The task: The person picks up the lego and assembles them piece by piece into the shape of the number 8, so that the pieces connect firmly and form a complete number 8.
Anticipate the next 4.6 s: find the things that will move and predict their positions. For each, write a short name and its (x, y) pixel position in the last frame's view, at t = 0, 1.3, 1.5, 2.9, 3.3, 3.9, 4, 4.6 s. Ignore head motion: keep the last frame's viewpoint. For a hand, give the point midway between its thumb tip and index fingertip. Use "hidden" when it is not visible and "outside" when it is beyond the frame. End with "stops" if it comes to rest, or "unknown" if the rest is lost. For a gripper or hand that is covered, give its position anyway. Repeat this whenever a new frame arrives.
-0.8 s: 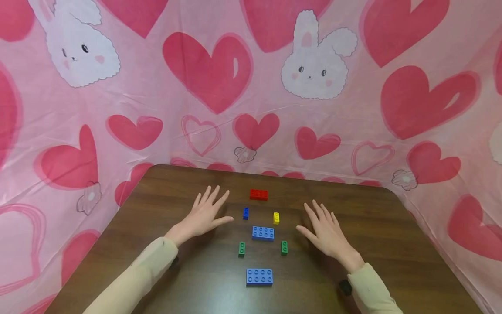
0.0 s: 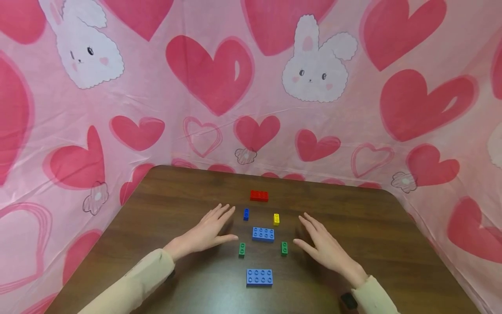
left hand: (234, 225) (242, 242) (243, 244) (243, 252) stops
right hand: (298, 231) (295, 254) (294, 257) (273, 275) (269, 278) (266, 282) stops

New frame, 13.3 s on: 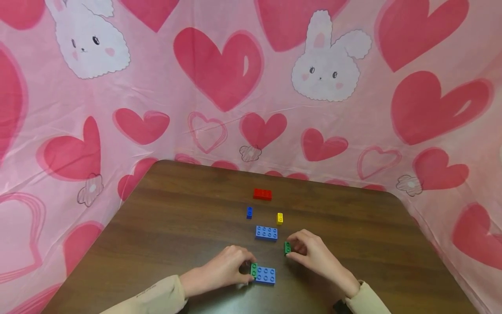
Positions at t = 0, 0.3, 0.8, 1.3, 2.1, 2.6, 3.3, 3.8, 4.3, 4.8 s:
small green lego brick: (288, 248) (288, 247) (287, 248) (288, 248) (283, 255) (281, 259) (278, 264) (274, 269) stops
right hand: (287, 252) (288, 251) (287, 253) (287, 253) (282, 260) (280, 264) (276, 270) (272, 276) stops

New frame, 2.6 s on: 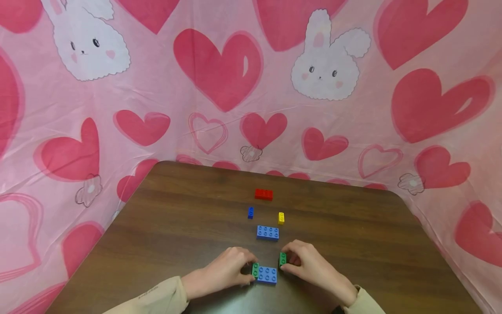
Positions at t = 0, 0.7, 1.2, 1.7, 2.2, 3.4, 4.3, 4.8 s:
small green lego brick: (282, 259) (279, 264) (276, 269) stops
left hand: (257, 275) (257, 275) (256, 276) (257, 276) (256, 276) (256, 275) (254, 256) (259, 238)
right hand: (281, 264) (277, 270) (273, 276) stops

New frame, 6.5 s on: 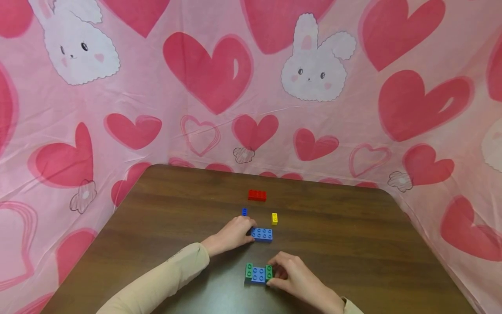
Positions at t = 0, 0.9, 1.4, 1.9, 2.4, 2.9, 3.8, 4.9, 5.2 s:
large light blue lego brick: (262, 235) (256, 237) (257, 246) (257, 257) (257, 263) (259, 266) stops
left hand: (256, 237) (250, 241) (249, 250) (249, 260) (249, 267) (252, 270) (252, 273) stops

